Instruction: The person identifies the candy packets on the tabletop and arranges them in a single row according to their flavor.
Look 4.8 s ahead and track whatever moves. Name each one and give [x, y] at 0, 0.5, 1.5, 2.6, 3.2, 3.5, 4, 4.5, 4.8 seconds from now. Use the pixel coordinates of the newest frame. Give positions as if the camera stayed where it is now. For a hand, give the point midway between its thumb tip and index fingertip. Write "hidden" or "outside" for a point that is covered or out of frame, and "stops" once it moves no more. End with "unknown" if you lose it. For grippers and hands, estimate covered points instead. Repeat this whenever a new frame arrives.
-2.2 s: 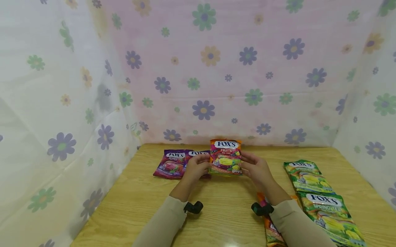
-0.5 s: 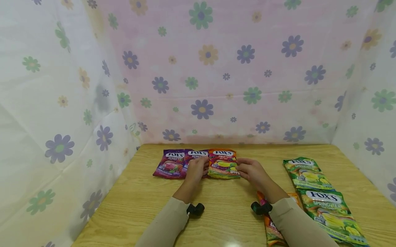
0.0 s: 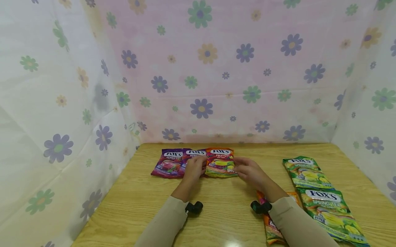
orange Fox's Fruits candy packet: [272, 224] [272, 224] [272, 224] [272, 224] [272, 224] [287, 217] [279, 208] [273, 204] [274, 203]
left hand: [203, 155] [202, 157] [209, 161] [245, 183] [257, 204] [258, 205] [254, 199] stops
right hand: [230, 163] [228, 165] [231, 162] [281, 178] [289, 195] [288, 196] [281, 191] [280, 197] [280, 198]

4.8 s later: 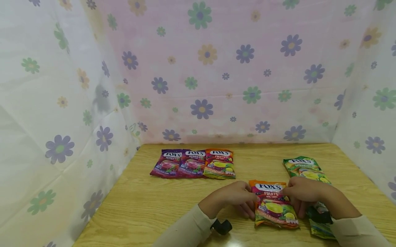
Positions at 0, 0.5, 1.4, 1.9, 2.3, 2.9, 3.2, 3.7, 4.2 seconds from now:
orange Fox's Fruits candy packet: [273, 203] [272, 200] [267, 176] [261, 167] [259, 159] [251, 154] [250, 158] [249, 162] [249, 164]
left hand: [254, 197] [253, 193] [248, 171] [242, 163] [241, 155] [234, 152] [232, 156] [233, 161] [233, 165]
right hand: [280, 198] [279, 193] [272, 168] [266, 159] [265, 150] [258, 150] [256, 156] [255, 162] [255, 165]

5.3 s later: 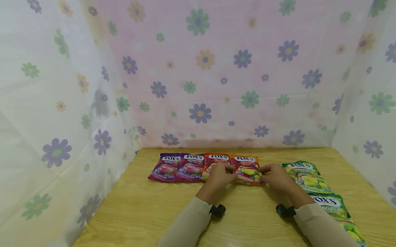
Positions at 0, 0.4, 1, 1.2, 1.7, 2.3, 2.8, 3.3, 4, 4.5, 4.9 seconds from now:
left hand: [234, 173] [234, 174] [234, 174] [234, 174] [233, 167] [261, 156] [279, 162] [284, 170] [281, 170] stops
right hand: [253, 174] [253, 175] [253, 175] [254, 175] [261, 164] [297, 154] [317, 163] [316, 171] [313, 170] [313, 166] [310, 162]

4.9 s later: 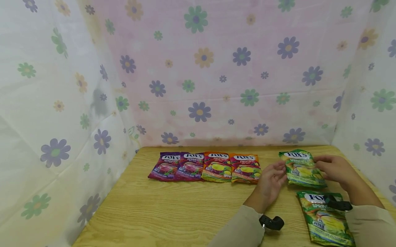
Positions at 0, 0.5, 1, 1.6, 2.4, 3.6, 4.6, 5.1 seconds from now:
green Fox's Spring Tea candy packet: [301, 169] [294, 164] [285, 167] [280, 169] stops
left hand: [280, 166] [272, 165] [265, 164] [265, 164] [258, 164] [266, 174] [288, 185] [298, 205]
right hand: [310, 160] [300, 156] [290, 160] [285, 162] [280, 165] [284, 170] [324, 173] unknown

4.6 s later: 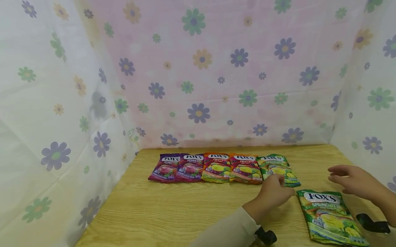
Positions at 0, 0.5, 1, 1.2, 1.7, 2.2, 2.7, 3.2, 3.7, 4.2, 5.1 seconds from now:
green Fox's Spring Tea candy packet: [331, 217] [331, 217] [334, 218] [333, 218] [335, 217] [335, 210] [325, 194] [319, 178] [314, 162] [308, 163] [308, 167]
left hand: [287, 184] [298, 205] [304, 212] [304, 211] [307, 210] [307, 204] [302, 190] [298, 177] [297, 171] [294, 173] [299, 178]

